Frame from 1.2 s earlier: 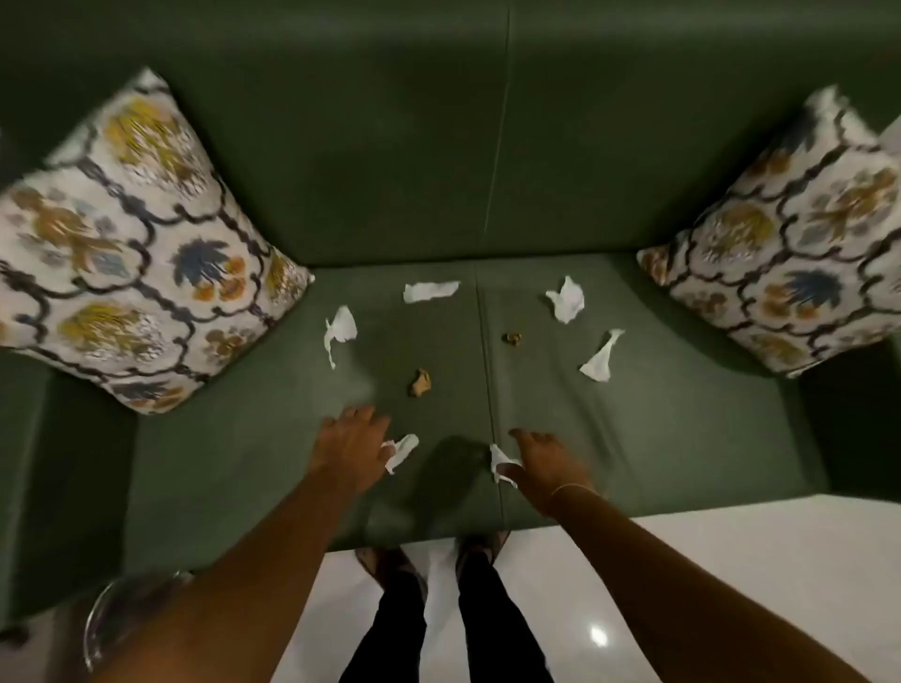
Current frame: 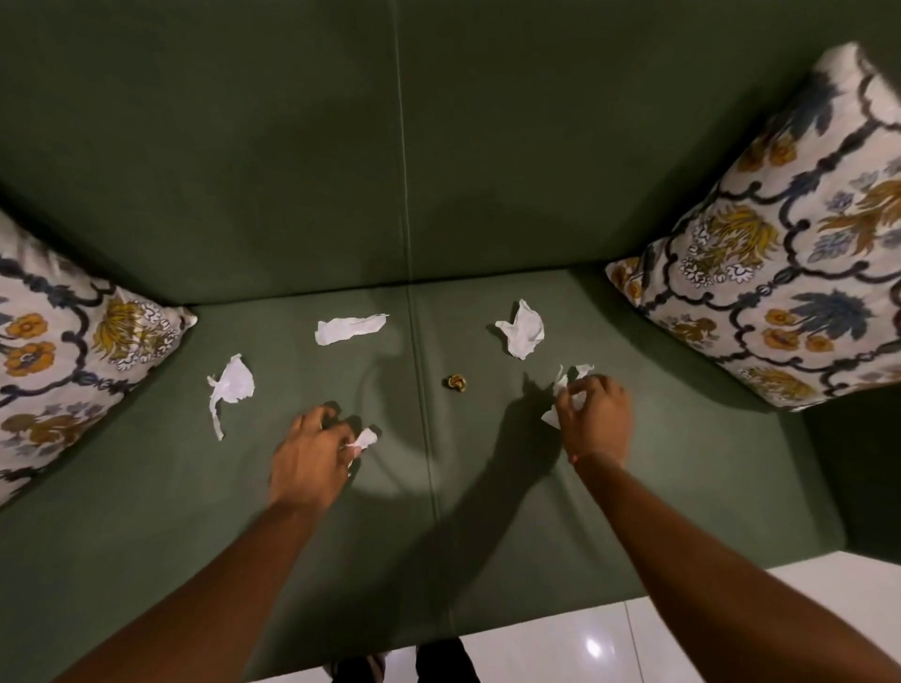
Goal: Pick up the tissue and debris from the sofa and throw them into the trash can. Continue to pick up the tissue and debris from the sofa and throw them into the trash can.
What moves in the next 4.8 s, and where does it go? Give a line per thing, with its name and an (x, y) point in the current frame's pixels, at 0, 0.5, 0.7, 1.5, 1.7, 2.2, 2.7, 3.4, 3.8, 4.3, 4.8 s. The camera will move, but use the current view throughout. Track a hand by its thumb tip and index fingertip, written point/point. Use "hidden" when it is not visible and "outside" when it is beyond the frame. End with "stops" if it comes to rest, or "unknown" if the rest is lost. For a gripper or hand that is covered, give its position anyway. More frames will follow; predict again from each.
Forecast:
small folded white tissue: (363, 441) (357, 454) (334, 468) outside outside hidden hidden hidden hidden hidden hidden
small white tissue scrap: (577, 375) (568, 389) (509, 427) hidden hidden hidden hidden hidden hidden hidden hidden
tapered white tissue: (559, 410) (540, 427) (467, 474) outside outside hidden hidden hidden hidden hidden hidden
small round brown debris: (456, 382) (456, 382) (456, 382) (456, 382) (456, 382) (456, 382) (456, 382) (457, 385) (366, 383) (248, 380) (216, 439)
wide crumpled white tissue: (521, 331) (521, 331) (521, 331) (521, 331) (521, 331) (521, 331) (521, 331) (517, 333) (473, 335) (330, 339) (297, 402)
white tissue with thin tail: (232, 384) (232, 384) (232, 384) (232, 384) (232, 384) (232, 384) (232, 384) (232, 384) (232, 384) (241, 375) (224, 455)
left hand: (350, 458)/(347, 450) (347, 461)/(353, 456) (328, 475)/(328, 461) outside outside outside outside (464, 388)/(456, 357) (399, 395)/(402, 386) (244, 385)/(245, 373) (212, 446)/(212, 434)
right hand: (559, 393)/(565, 394) (543, 407)/(541, 405) (477, 450)/(477, 445) outside outside outside (203, 621)/(215, 579) (517, 356)/(525, 311) (482, 338)/(477, 335) (342, 350)/(339, 327) (302, 408)/(285, 407)

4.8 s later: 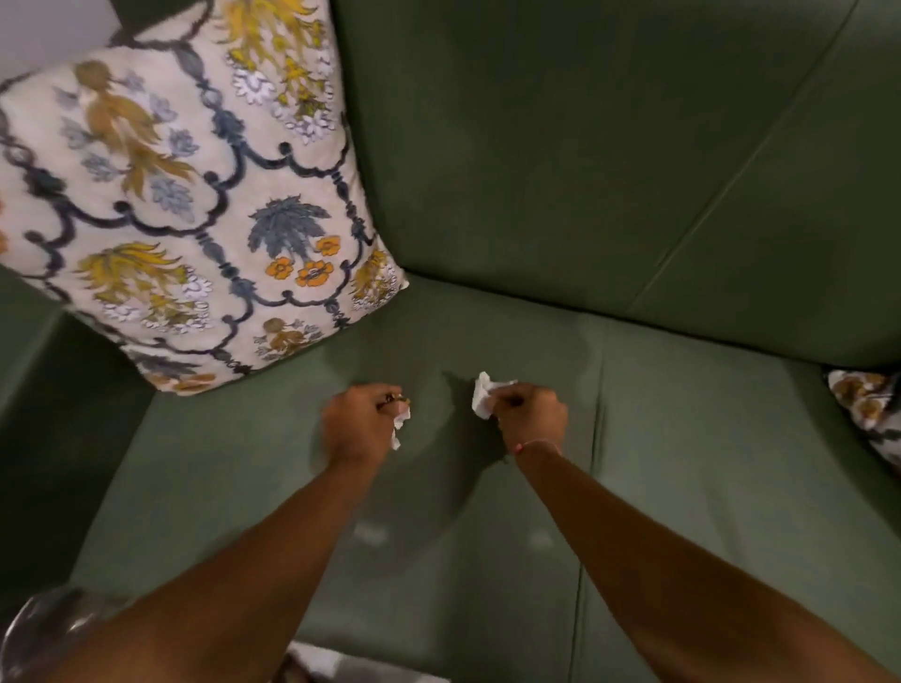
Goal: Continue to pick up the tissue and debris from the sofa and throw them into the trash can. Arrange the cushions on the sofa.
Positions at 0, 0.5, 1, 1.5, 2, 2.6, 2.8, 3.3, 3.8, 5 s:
wide crumpled white tissue: (487, 396) (47, 664) outside hidden hidden hidden hidden hidden hidden hidden
white tissue with thin tail: (400, 420) (89, 634) (67, 657) hidden hidden hidden hidden hidden hidden hidden
floral patterned cushion: (197, 211) (197, 211) (197, 211) (197, 211) (211, 226) (383, 211) (439, 236) (391, 256) stops
floral patterned cushion: (870, 408) (870, 408) (870, 408) (870, 408) (870, 408) (870, 408) (870, 408) (870, 408) outside outside
left hand: (400, 407)/(401, 396) (70, 646)/(68, 643) (41, 679)/(43, 666) outside/(6, 656) (101, 365)/(67, 340) (290, 285)/(285, 249) (323, 271)/(327, 227) (377, 332)/(369, 342) outside/(894, 365) (833, 394)/(813, 337)
right hand: (489, 403)/(480, 396) (154, 640)/(165, 632) (79, 658)/(102, 630) (97, 618)/(115, 587) (303, 296)/(345, 220) (475, 280)/(511, 235) (512, 307)/(550, 266) (531, 351)/(577, 308) outside outside

